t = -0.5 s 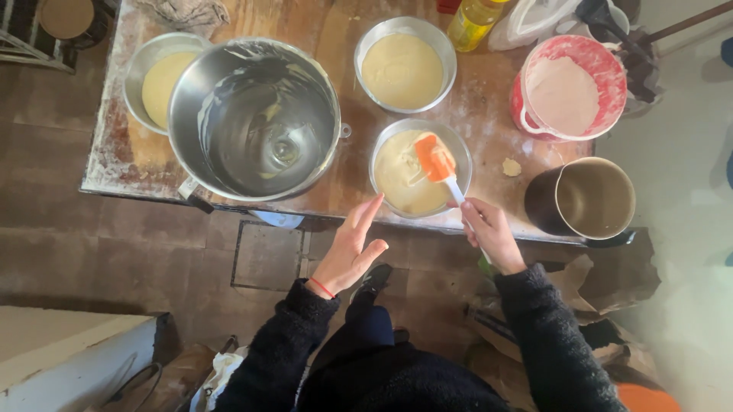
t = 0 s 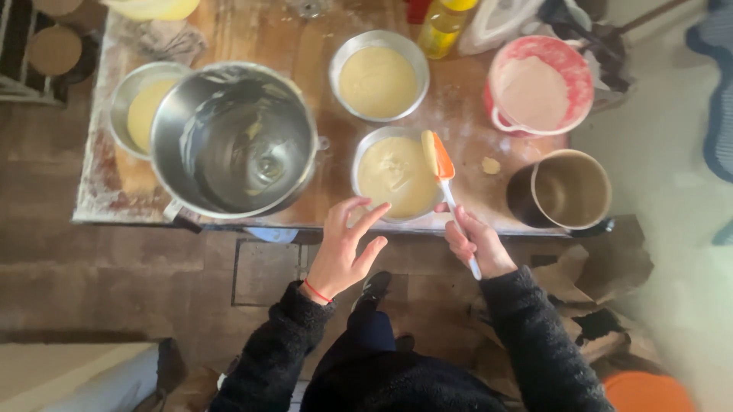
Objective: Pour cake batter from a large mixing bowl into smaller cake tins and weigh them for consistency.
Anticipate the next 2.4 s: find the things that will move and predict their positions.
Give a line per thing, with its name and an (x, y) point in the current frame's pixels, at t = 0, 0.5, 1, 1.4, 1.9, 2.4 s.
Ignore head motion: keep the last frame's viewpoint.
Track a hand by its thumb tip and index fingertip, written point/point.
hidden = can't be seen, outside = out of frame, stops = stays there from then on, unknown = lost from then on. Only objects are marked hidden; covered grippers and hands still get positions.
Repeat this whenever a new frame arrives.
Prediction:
orange spatula with white handle: (447, 190) outside outside outside outside outside
left hand: (385, 243)/(385, 204) outside outside outside outside outside
right hand: (462, 207)/(439, 211) outside outside outside outside outside

